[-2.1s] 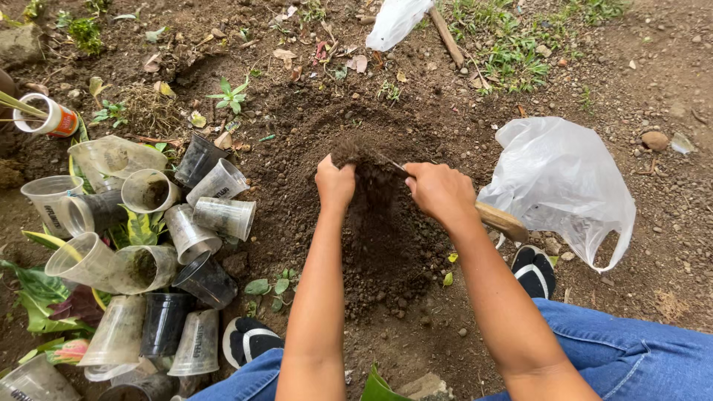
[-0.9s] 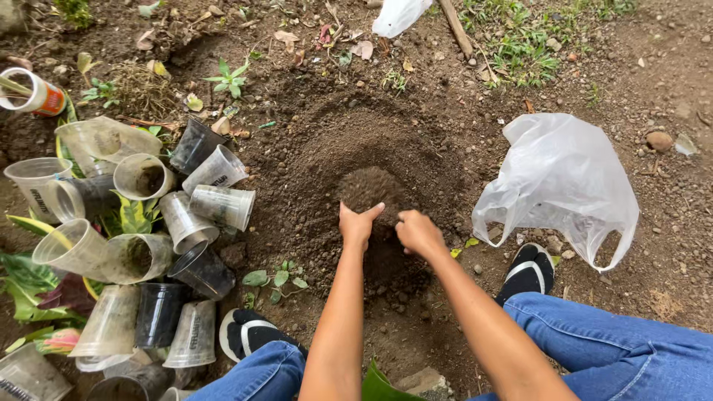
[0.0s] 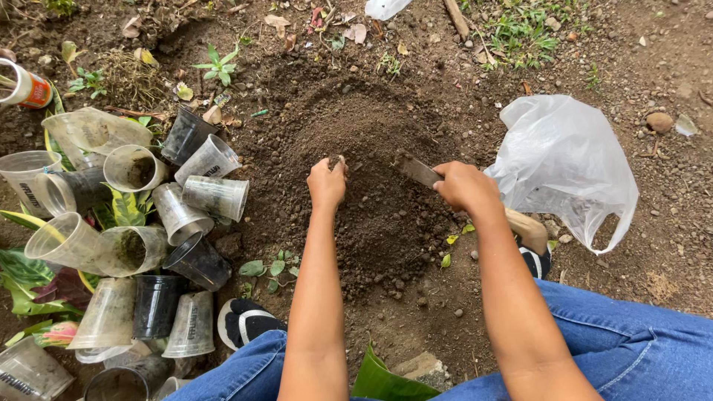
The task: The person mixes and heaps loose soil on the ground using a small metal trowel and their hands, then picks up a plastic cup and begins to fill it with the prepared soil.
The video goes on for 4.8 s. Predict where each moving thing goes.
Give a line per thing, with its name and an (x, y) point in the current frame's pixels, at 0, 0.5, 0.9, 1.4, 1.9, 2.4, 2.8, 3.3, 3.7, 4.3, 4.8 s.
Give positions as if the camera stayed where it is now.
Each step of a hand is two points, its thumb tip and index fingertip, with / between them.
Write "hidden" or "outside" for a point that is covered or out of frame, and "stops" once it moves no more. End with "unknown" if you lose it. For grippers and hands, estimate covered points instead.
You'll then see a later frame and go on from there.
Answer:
metal trowel blade with wooden handle: (474, 202) (448, 224) (450, 223) (484, 177) (424, 197) (439, 164) (440, 137) (435, 152) (415, 111) (413, 112) (428, 120)
left hand: (342, 157)/(342, 169) (355, 177)/(352, 164) (353, 220)/(347, 224) (293, 140)/(281, 140) (317, 152)/(308, 164) (344, 147)/(338, 133) (334, 144)/(327, 141) (333, 130)/(327, 133) (333, 133)/(329, 126) (323, 128)/(316, 118) (342, 141)/(345, 118)
right hand: (436, 186)/(433, 176) (414, 202)/(416, 204) (414, 202)/(413, 206) (449, 170)/(442, 162) (403, 185)/(403, 175) (407, 160)/(399, 143) (413, 127)/(405, 119) (389, 147)/(380, 133) (399, 108)/(388, 97) (386, 121)/(367, 113) (416, 131)/(391, 119)

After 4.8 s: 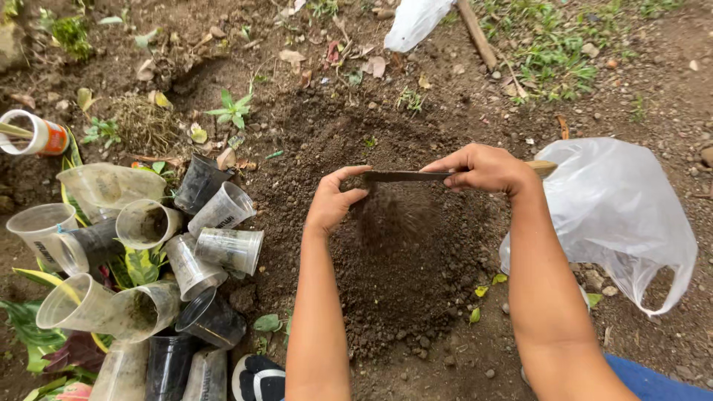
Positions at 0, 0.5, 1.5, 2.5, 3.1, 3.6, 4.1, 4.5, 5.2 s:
metal trowel blade with wooden handle: (462, 174) (472, 242) (510, 208) (449, 157) (444, 160) (449, 152) (460, 161) (463, 174) (544, 224)
left hand: (368, 194)/(371, 168) (385, 208)/(383, 196) (316, 102)/(274, 72) (365, 139)/(371, 143) (348, 142)/(335, 130) (363, 143)/(364, 144) (414, 225)/(386, 171) (387, 191)/(360, 160) (429, 211)/(427, 200)
right hand: (449, 185)/(421, 171) (434, 227)/(435, 230) (479, 203)/(459, 189) (439, 168)/(426, 149) (419, 154)/(407, 141) (434, 169)/(417, 156) (441, 156)/(432, 147) (447, 179)/(426, 165) (520, 208)/(507, 192)

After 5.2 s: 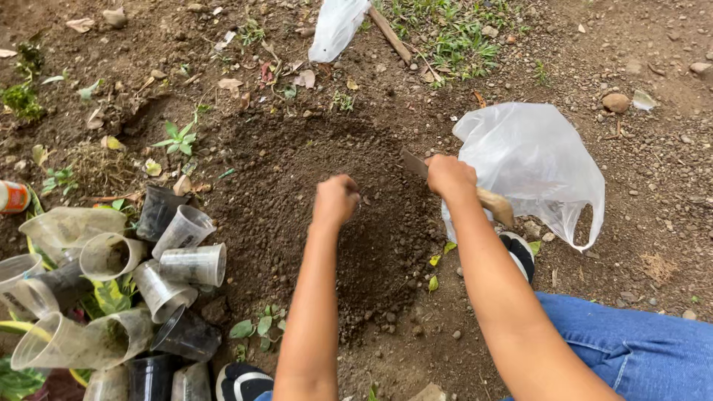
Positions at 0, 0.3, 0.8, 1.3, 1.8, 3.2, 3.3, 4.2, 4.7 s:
metal trowel blade with wooden handle: (459, 187) (458, 206) (448, 206) (453, 217) (470, 191) (440, 214) (440, 216) (434, 228) (450, 209)
left hand: (356, 196)/(353, 188) (371, 211)/(370, 199) (368, 174)/(367, 174) (398, 170)/(403, 169) (382, 166)/(384, 166) (376, 153)/(352, 132) (365, 156)/(341, 134) (375, 203)/(373, 195) (306, 198)/(307, 198)
right hand: (436, 177)/(423, 166) (434, 201)/(430, 195) (428, 197)/(413, 183) (425, 200)/(415, 193) (450, 184)/(431, 170) (427, 209)/(416, 190) (429, 210)/(416, 190) (416, 216)/(402, 200) (421, 204)/(405, 187)

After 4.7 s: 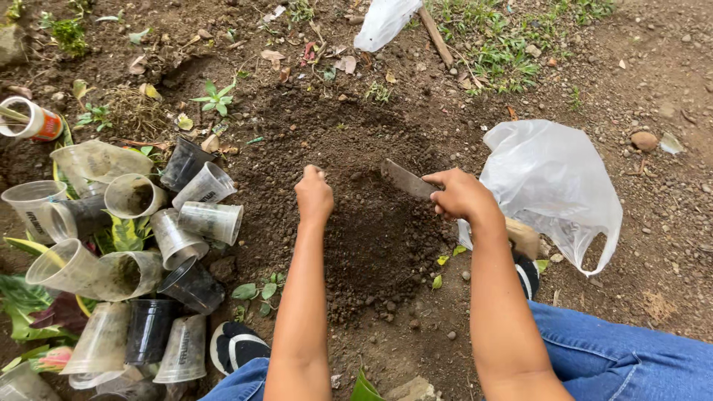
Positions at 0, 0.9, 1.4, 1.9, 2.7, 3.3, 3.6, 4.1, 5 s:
metal trowel blade with wooden handle: (462, 207) (418, 235) (419, 227) (434, 218) (433, 208) (452, 240) (423, 266) (445, 232) (436, 250)
left hand: (321, 173)/(321, 173) (317, 173)/(310, 175) (334, 177)/(328, 181) (278, 110)/(254, 104) (330, 166)/(326, 175) (336, 211)/(315, 202) (347, 222)/(300, 216) (351, 204)/(320, 192) (330, 205)/(288, 201)
right hand: (435, 197)/(422, 178) (379, 218)/(381, 222) (380, 214)/(380, 218) (402, 217)/(387, 210) (395, 195)/(382, 178) (417, 231)/(403, 225) (393, 244)/(383, 228) (400, 217)/(387, 204) (408, 229)/(404, 216)

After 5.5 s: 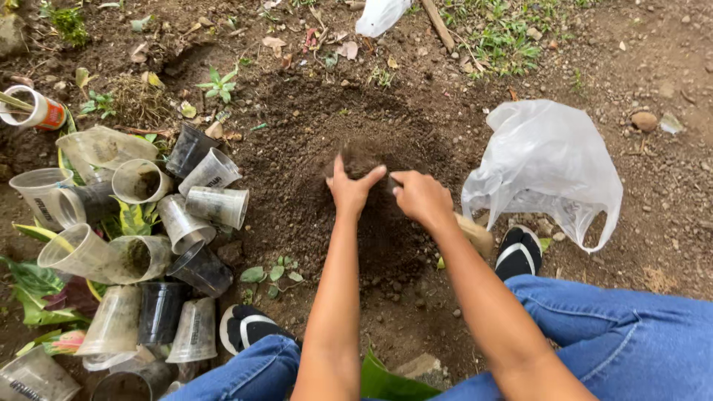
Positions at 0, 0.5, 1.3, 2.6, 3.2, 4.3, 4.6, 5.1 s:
metal trowel blade with wooden handle: (442, 214) (470, 196) (481, 228) (447, 215) (437, 217) (423, 171) (419, 209) (398, 237)
left hand: (383, 171)/(341, 150) (346, 135)/(340, 125) (398, 223)/(396, 208) (337, 210)/(331, 200) (377, 271)/(343, 227) (308, 156)/(305, 163) (310, 170)/(304, 180) (299, 185)/(292, 169)
right hand: (396, 191)/(392, 176) (432, 183)/(418, 168) (462, 218)/(454, 205) (427, 235)/(413, 230) (414, 251)/(406, 240) (392, 177)/(390, 170) (390, 234)/(385, 226) (385, 261)/(374, 254)

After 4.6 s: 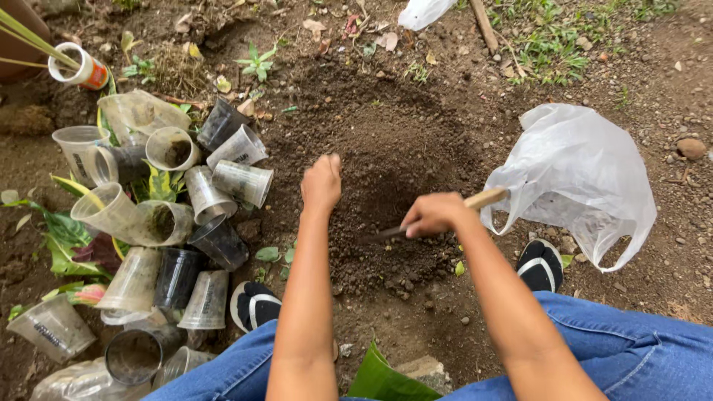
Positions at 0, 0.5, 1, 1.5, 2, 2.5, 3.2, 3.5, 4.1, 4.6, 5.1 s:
metal trowel blade with wooden handle: (443, 214) (417, 240) (425, 226) (451, 202) (456, 211) (456, 213) (488, 196) (469, 218) (467, 202) (469, 194) (489, 207)
left hand: (338, 162)/(331, 171) (326, 176)/(321, 159) (331, 219)/(328, 215) (329, 174)/(331, 170) (375, 176)/(367, 170) (346, 206)/(345, 208) (333, 167)/(308, 166) (341, 178)/(315, 180) (394, 160)/(382, 139) (375, 137)/(373, 153) (374, 155)/(367, 173)
right hand: (410, 235)/(406, 227) (401, 262)/(391, 254) (397, 244)/(392, 230) (425, 216)/(418, 203) (421, 213)/(421, 217) (420, 214)/(421, 219) (447, 196)/(443, 189) (438, 198)/(437, 193) (427, 182)/(425, 176) (435, 175)/(433, 166) (460, 194)/(455, 184)

